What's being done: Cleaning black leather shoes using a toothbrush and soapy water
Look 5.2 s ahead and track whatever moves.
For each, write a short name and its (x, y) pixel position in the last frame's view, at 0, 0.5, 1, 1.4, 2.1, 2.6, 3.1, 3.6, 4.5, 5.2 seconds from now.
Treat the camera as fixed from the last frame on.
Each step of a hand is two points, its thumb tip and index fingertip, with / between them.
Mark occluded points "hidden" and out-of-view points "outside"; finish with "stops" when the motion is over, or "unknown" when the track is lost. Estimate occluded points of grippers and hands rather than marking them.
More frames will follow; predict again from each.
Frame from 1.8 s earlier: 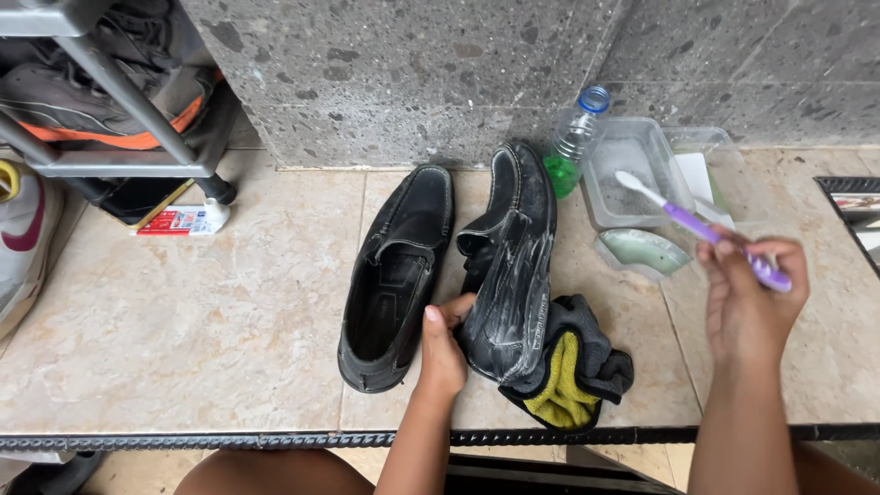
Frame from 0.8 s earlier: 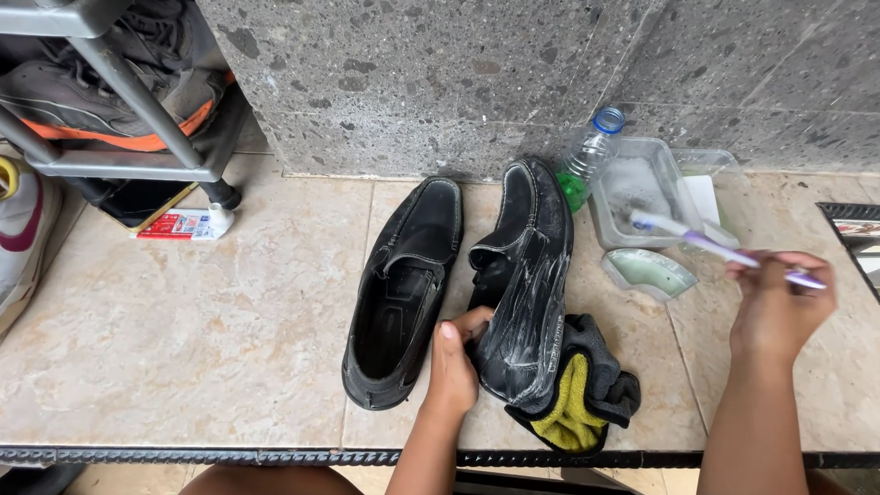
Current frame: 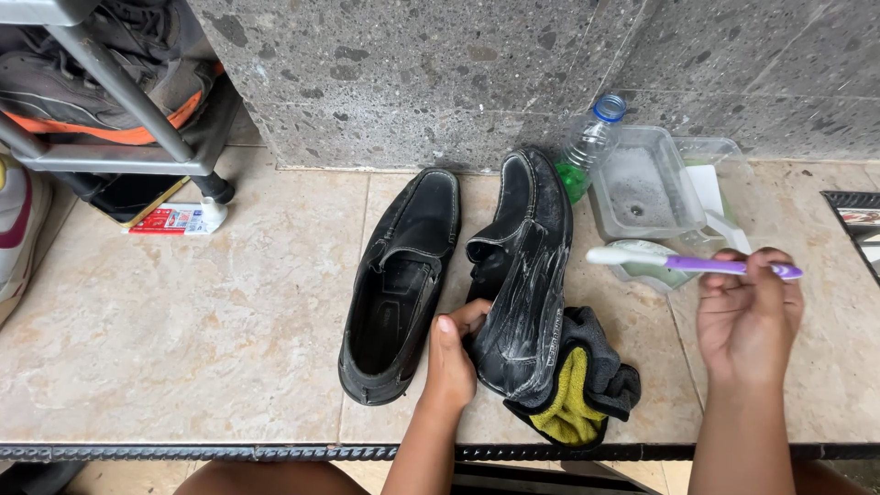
purple and white toothbrush: (694, 263) (637, 293) (599, 286) (620, 281) (630, 272) (612, 286) (618, 288) (614, 325) (622, 315) (612, 328)
left hand: (443, 319)/(504, 336) (441, 320)/(510, 332) (441, 321)/(504, 336) (442, 321)/(507, 335) (441, 323)/(510, 331) (436, 312)/(512, 320) (437, 311)/(513, 319) (438, 309)/(514, 321) (442, 312)/(513, 328) (441, 313)/(512, 328)
right hand: (748, 254)/(762, 262) (683, 272)/(701, 271) (649, 265)/(662, 263) (669, 264)/(685, 264) (686, 261)/(697, 266) (671, 279)/(671, 281) (678, 287)/(677, 286) (663, 301)/(660, 300) (673, 298)/(674, 294) (659, 301)/(661, 301)

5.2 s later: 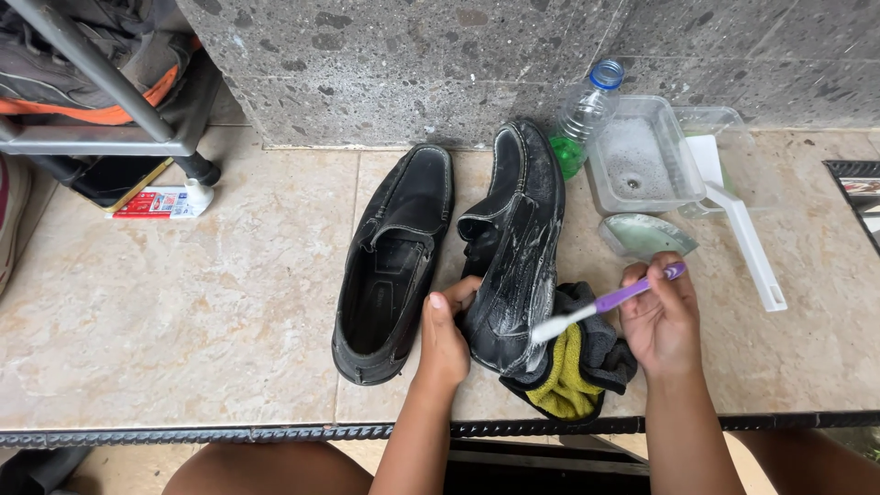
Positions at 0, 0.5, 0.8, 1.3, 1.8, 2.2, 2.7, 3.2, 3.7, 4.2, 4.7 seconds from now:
purple and white toothbrush: (610, 301) (605, 299) (622, 266) (612, 265) (600, 281) (603, 264) (601, 264) (593, 278) (576, 322) (591, 314) (602, 317)
left hand: (434, 287)/(508, 301) (432, 288)/(505, 297) (441, 287)/(502, 294) (445, 280)/(503, 294) (450, 285)/(501, 294) (453, 290)/(506, 296) (463, 300)/(522, 288) (457, 303)/(524, 283) (445, 305)/(529, 280) (438, 313)/(528, 280) (443, 322)/(518, 287)
right hand: (658, 272)/(660, 272) (659, 272)/(660, 272) (679, 262)/(683, 261) (673, 260)/(675, 261) (658, 266)/(668, 265) (668, 266)/(673, 263) (668, 269)/(662, 264) (663, 277)/(653, 275) (637, 304)/(628, 302) (658, 299)/(649, 296) (660, 302)/(650, 305)

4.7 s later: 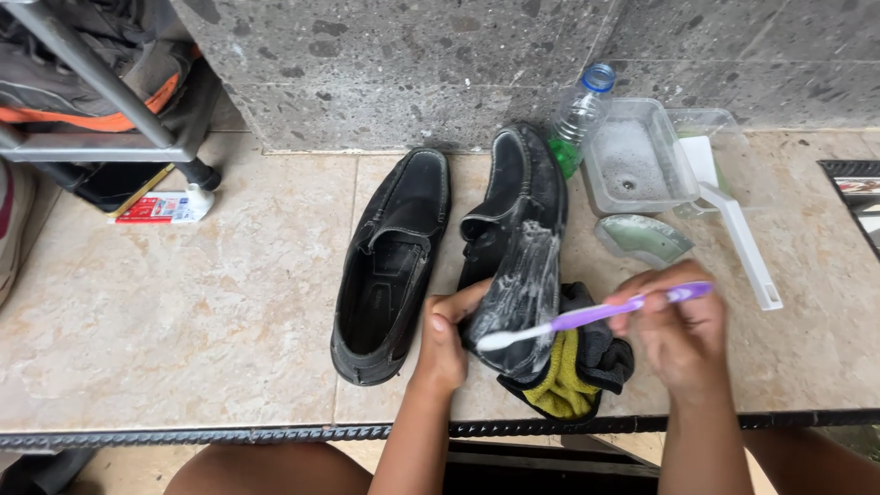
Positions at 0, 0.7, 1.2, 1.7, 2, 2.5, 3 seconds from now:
purple and white toothbrush: (594, 315) (590, 318) (589, 309) (601, 302) (601, 298) (612, 290) (607, 293)
right hand: (649, 300)/(640, 303) (638, 300)/(635, 297) (637, 276)/(638, 267) (657, 268)/(657, 251) (653, 261)/(657, 249) (665, 257)/(675, 250) (666, 262)/(669, 251)

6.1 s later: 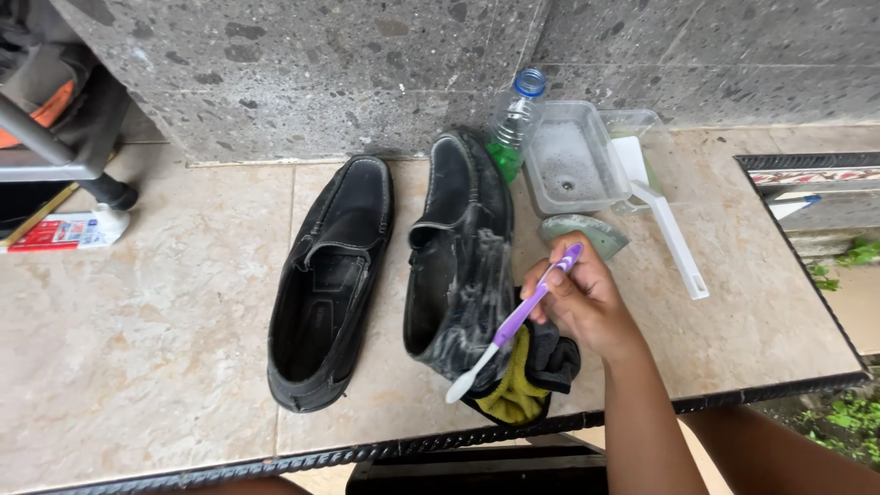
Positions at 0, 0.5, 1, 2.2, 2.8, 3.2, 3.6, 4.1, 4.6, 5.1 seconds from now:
purple and white toothbrush: (516, 320) (504, 322) (515, 224) (480, 264) stops
black leather loafer: (461, 257) (461, 261) (443, 259) (437, 262) stops
gray and yellow cloth: (524, 368) (524, 368) (524, 368) (524, 368) (541, 338) (524, 318) (529, 328) (528, 299) (519, 299) (527, 314)
right hand: (550, 274)/(554, 262) (545, 271)/(545, 266) (575, 218)/(581, 219) (519, 334)/(527, 302) (563, 294)/(592, 317) (555, 298)/(536, 254) (536, 272)/(530, 270) (505, 223)/(512, 158) (495, 206)/(482, 181) (497, 281)/(469, 243)

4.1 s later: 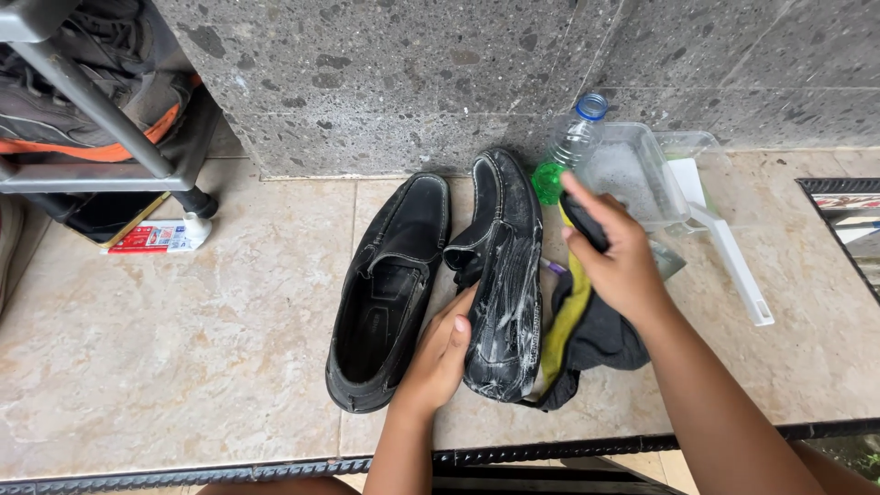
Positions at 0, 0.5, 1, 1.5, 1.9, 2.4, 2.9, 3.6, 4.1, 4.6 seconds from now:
black leather loafer: (500, 274) (499, 273) (500, 273) (501, 277) (502, 281) (502, 275) (503, 271) (504, 276) (500, 277) (499, 239)
gray and yellow cloth: (591, 313) (582, 313) (593, 328) (600, 339) (571, 380) (583, 315) (599, 299) (581, 313) (619, 302) (514, 326)
right hand: (565, 238)/(574, 175) (555, 221)/(543, 197) (557, 294)/(531, 256) (558, 352)/(530, 322) (580, 320)/(572, 288) (539, 223)/(515, 202) (553, 308)/(512, 300) (591, 311)/(588, 272) (651, 271)/(657, 239) (514, 319)/(511, 260)

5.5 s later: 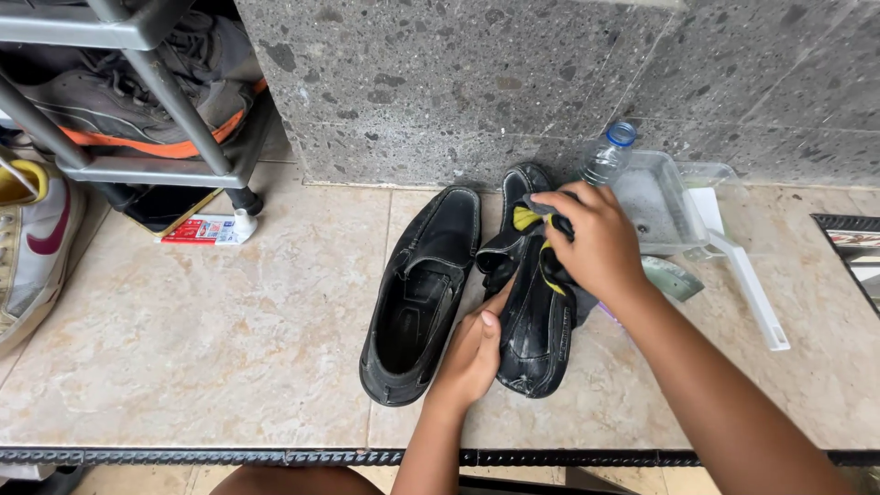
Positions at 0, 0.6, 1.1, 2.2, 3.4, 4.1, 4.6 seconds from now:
gray and yellow cloth: (553, 258) (581, 308) (561, 342) (574, 334) (556, 338) (554, 338) (554, 359)
left hand: (485, 300)/(530, 269) (494, 312)/(521, 267) (489, 314)/(509, 255) (487, 313)/(470, 257) (487, 298)/(471, 244) (484, 300)/(472, 243) (499, 315)/(538, 291)
right hand: (549, 226)/(539, 205) (552, 251)/(554, 244) (551, 324)/(552, 308) (546, 278)/(546, 266) (532, 293)/(536, 289) (535, 294)/(535, 288) (536, 325)/(540, 321)

